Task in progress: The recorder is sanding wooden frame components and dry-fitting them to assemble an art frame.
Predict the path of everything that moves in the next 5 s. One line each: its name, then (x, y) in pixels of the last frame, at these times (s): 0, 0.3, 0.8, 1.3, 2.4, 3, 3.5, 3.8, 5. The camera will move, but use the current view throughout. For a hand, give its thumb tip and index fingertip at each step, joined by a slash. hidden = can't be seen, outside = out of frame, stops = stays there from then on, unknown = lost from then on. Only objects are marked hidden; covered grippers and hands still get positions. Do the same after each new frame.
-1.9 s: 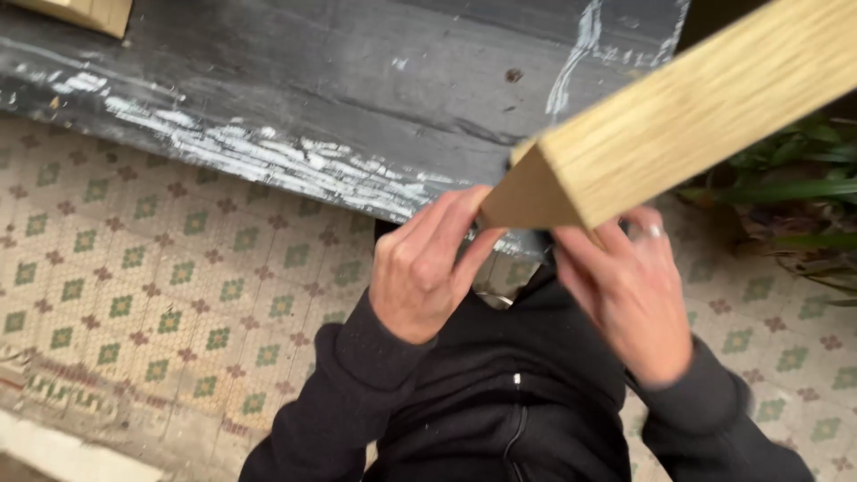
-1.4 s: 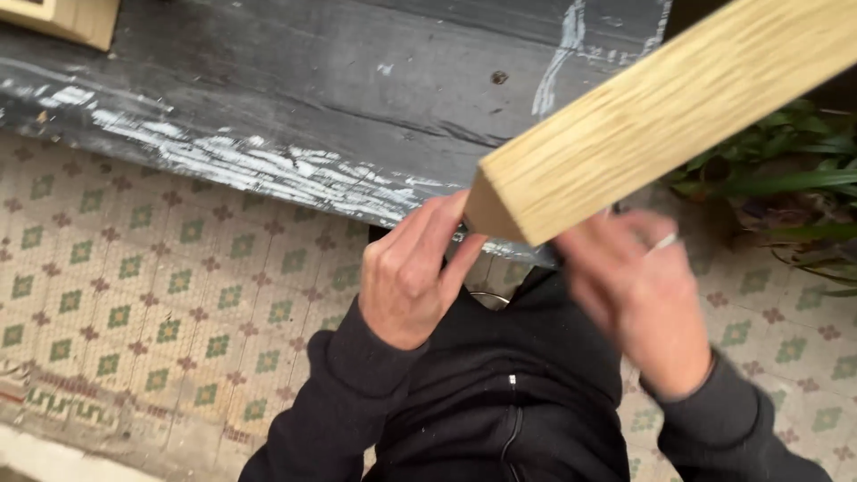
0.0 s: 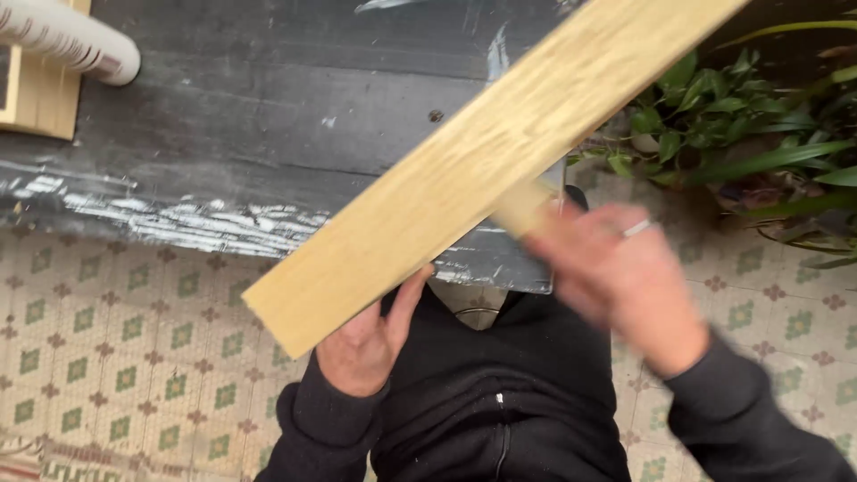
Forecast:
rectangular light wooden frame: (482, 161) (478, 166) (469, 159) (459, 168) (362, 94) (367, 100) (373, 107) (418, 131) (440, 151)
wooden sanding block: (533, 214) (552, 197) (531, 207) (529, 198) (543, 189) (554, 164) (526, 210) (520, 202) (480, 245)
left hand: (420, 269)/(402, 237) (418, 268)/(402, 242) (416, 265)/(402, 239) (410, 266)/(399, 239) (385, 233)/(370, 210) (384, 226)/(370, 208) (379, 220)/(367, 196) (383, 217)/(368, 194) (391, 213)/(373, 188)
right hand: (569, 268)/(530, 236) (581, 258)/(544, 211) (556, 269)/(528, 225) (551, 268)/(530, 215) (578, 251)/(552, 209) (588, 225)/(568, 183) (561, 278)/(527, 240) (514, 265)/(489, 221) (487, 297)/(461, 255)

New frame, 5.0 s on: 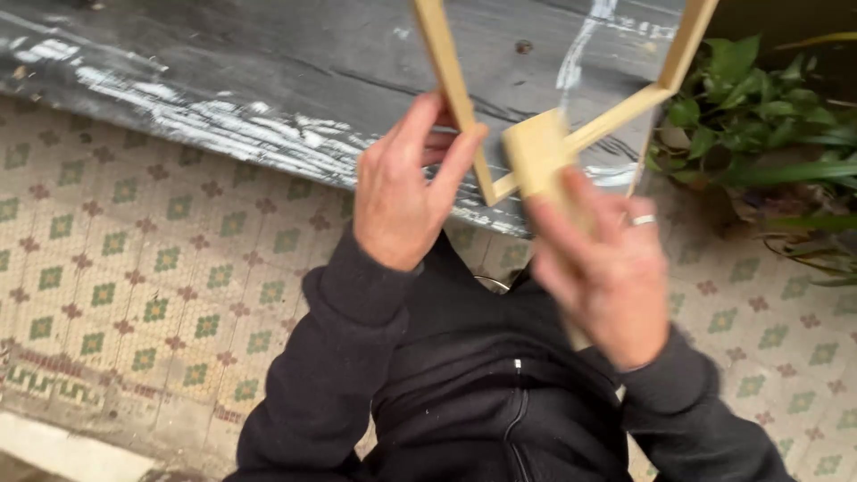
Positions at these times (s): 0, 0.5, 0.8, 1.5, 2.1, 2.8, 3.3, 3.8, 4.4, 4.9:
rectangular light wooden frame: (556, 74) (537, 41) (475, 55) (775, 14) (681, 104) (647, 111) (657, 97) (688, 97) (666, 101) (631, 106)
wooden sanding block: (556, 194) (648, 205) (712, 273) (703, 247) (527, 154) (544, 153) (527, 160) (538, 224) (543, 199) (616, 87)
left hand: (481, 138)/(462, 107) (479, 150)/(465, 117) (486, 203)/(477, 171) (546, 151)/(544, 65) (537, 219)/(509, 120) (485, 216)/(475, 176) (479, 215)/(471, 171) (474, 225)/(473, 182) (467, 223)/(465, 188) (464, 226)/(459, 199)
right hand: (548, 252)/(537, 201) (632, 274)/(636, 218) (698, 329)/(717, 288) (677, 302)/(703, 248) (537, 250)/(526, 202) (563, 243)/(550, 199) (573, 276)/(542, 211) (532, 293)/(505, 223) (555, 265)/(531, 196) (628, 195)/(615, 130)

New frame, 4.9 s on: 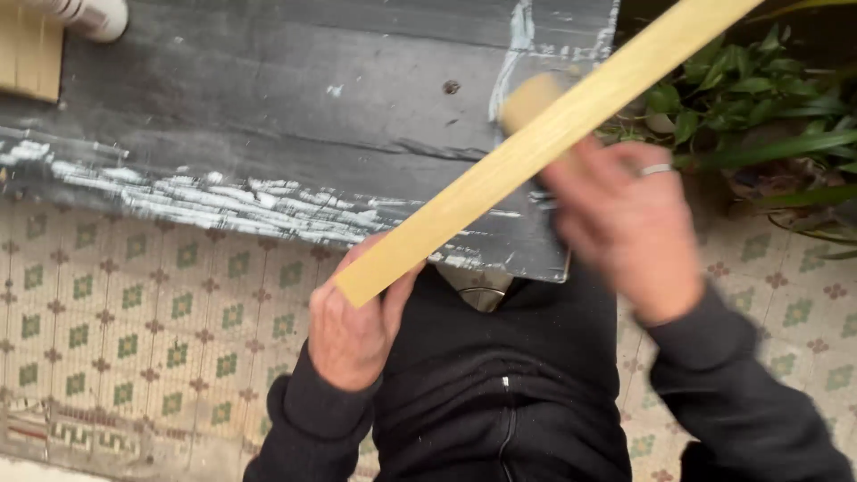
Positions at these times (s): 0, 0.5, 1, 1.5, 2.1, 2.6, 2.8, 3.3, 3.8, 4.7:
rectangular light wooden frame: (549, 137) (556, 128) (505, 134) (520, 134) (530, 127) (532, 126) (520, 136) (491, 149) (481, 153) (490, 145)
wooden sanding block: (542, 114) (547, 189) (545, 156) (551, 174) (509, 179) (599, 135) (568, 158) (567, 160) (558, 161) (599, 129)
left hand: (412, 265)/(401, 243) (405, 269)/(392, 245) (361, 273)/(341, 242) (473, 250)/(437, 195) (488, 258)/(447, 193) stops
right hand: (574, 212)/(545, 156) (589, 258)/(546, 207) (558, 227)/(534, 168) (553, 227)/(532, 175) (519, 243)/(491, 184) (602, 191)/(588, 133) (589, 237)/(563, 175) (573, 226)/(558, 172) (565, 224)/(551, 169) (617, 202)/(596, 137)

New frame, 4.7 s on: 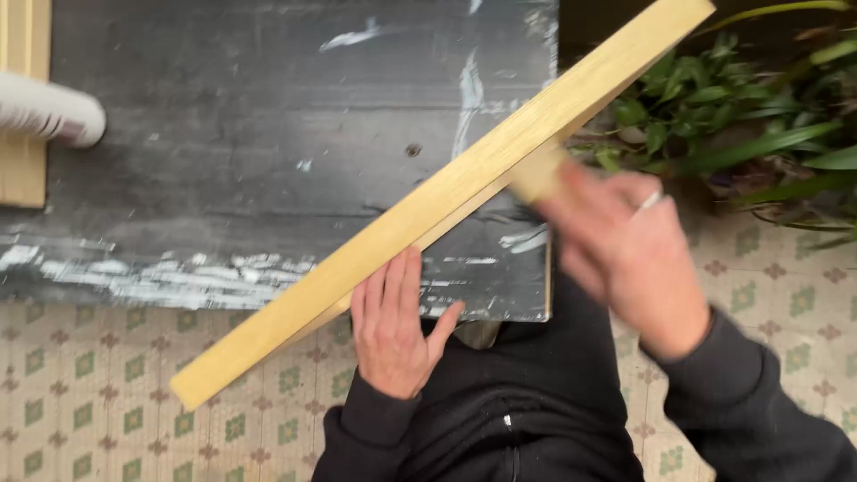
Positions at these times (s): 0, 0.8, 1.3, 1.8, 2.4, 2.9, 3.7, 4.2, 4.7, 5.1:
rectangular light wooden frame: (449, 198) (475, 219) (506, 224) (377, 212) (347, 153) (350, 151) (352, 163) (368, 159) (381, 175) (383, 178)
wooden sanding block: (544, 178) (526, 144) (548, 157) (533, 152) (536, 170) (509, 198) (520, 155) (456, 271) (431, 237) (419, 302)
left hand: (457, 302)/(410, 249) (427, 350)/(403, 330) (313, 375)/(309, 322) (317, 362)/(291, 324) (309, 322)/(299, 294) (309, 323)/(302, 296) (318, 320)/(309, 291) (332, 301)/(321, 271) (345, 292)/(332, 264) (353, 289)/(338, 259)
right hand: (574, 243)/(540, 189) (555, 231)/(537, 184) (573, 241)/(551, 189) (555, 228)/(530, 171) (560, 242)/(535, 184) (545, 267)/(513, 219) (544, 217)/(514, 174) (505, 343)/(455, 304) (474, 312)/(426, 270) (442, 356)/(400, 321)

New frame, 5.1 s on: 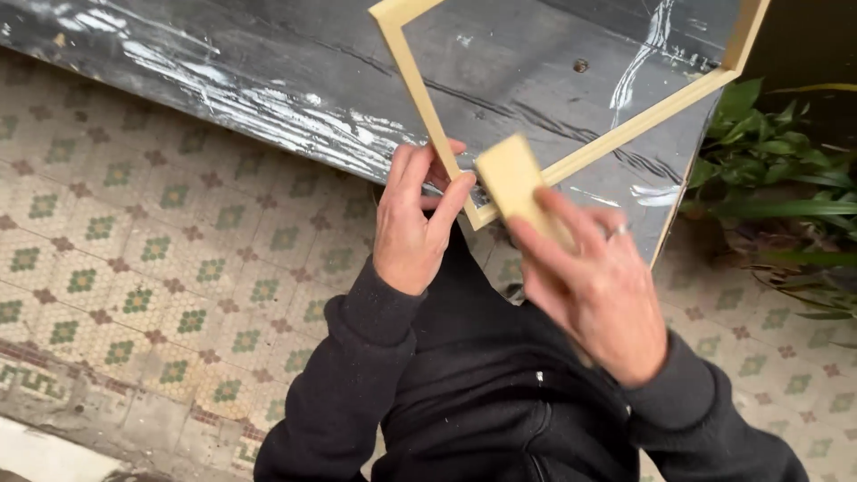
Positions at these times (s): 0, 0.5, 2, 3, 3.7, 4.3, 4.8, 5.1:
rectangular light wooden frame: (562, 67) (571, 82) (542, 129) (585, 123) (595, 131) (604, 134) (581, 151) (583, 144)
wooden sanding block: (533, 214) (568, 218) (742, 325) (653, 315) (622, 284) (622, 283) (640, 279) (652, 280)
left hand: (469, 179)/(460, 145) (477, 177)/(465, 142) (471, 282)/(461, 257) (555, 281)/(556, 287) (600, 293)/(644, 248) (602, 292)/(641, 242) (596, 299)/(651, 229) (590, 296)/(651, 229)
right hand: (529, 278)/(513, 225) (557, 254)/(549, 201) (739, 328)/(767, 286) (660, 315)/(671, 268) (627, 291)/(646, 242) (630, 286)/(650, 242) (642, 284)/(659, 238) (667, 279)/(678, 235)

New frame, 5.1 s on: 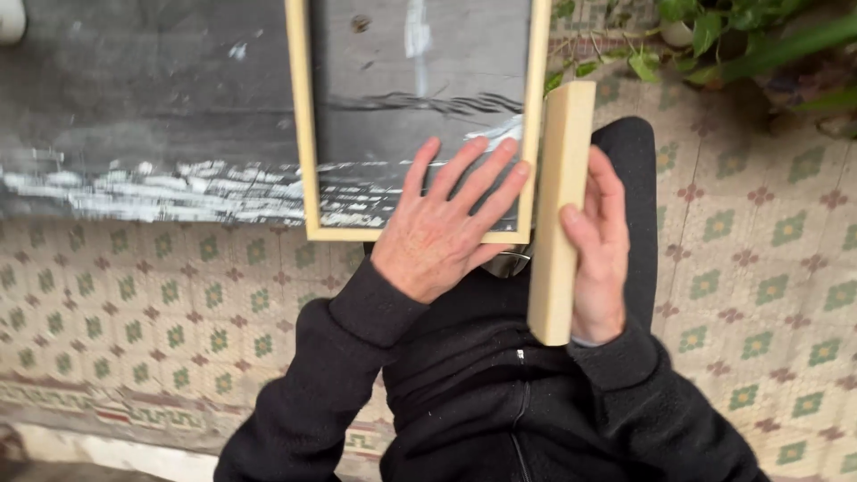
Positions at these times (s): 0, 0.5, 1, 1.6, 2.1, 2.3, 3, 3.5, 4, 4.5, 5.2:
rectangular light wooden frame: (418, 100) (428, 73) (409, 105) (407, 100) (410, 69) (412, 67) (414, 74) (414, 81) (397, 91) (412, 94) (429, 89)
wooden sanding block: (561, 214) (547, 218) (534, 194) (531, 207) (544, 101) (546, 29) (537, 210) (547, 183) (552, 162) (554, 70) (550, 27)
left hand: (505, 249)/(524, 162) (508, 236)/(519, 155) (503, 247)/(510, 158) (506, 252)/(507, 166) (504, 261)/(511, 174) (502, 262)/(506, 170) (517, 254)/(509, 171) (518, 261)/(507, 184) (506, 272)/(491, 204) (512, 260)/(502, 191) (512, 248)/(516, 173)
right hand: (568, 210)/(587, 151) (546, 220)/(560, 159) (526, 197)/(550, 126) (527, 194)/(557, 127) (545, 86)/(573, 21) outside (533, 188)/(555, 125) (542, 181)/(561, 120) (539, 174)/(566, 91) (546, 44)/outside outside

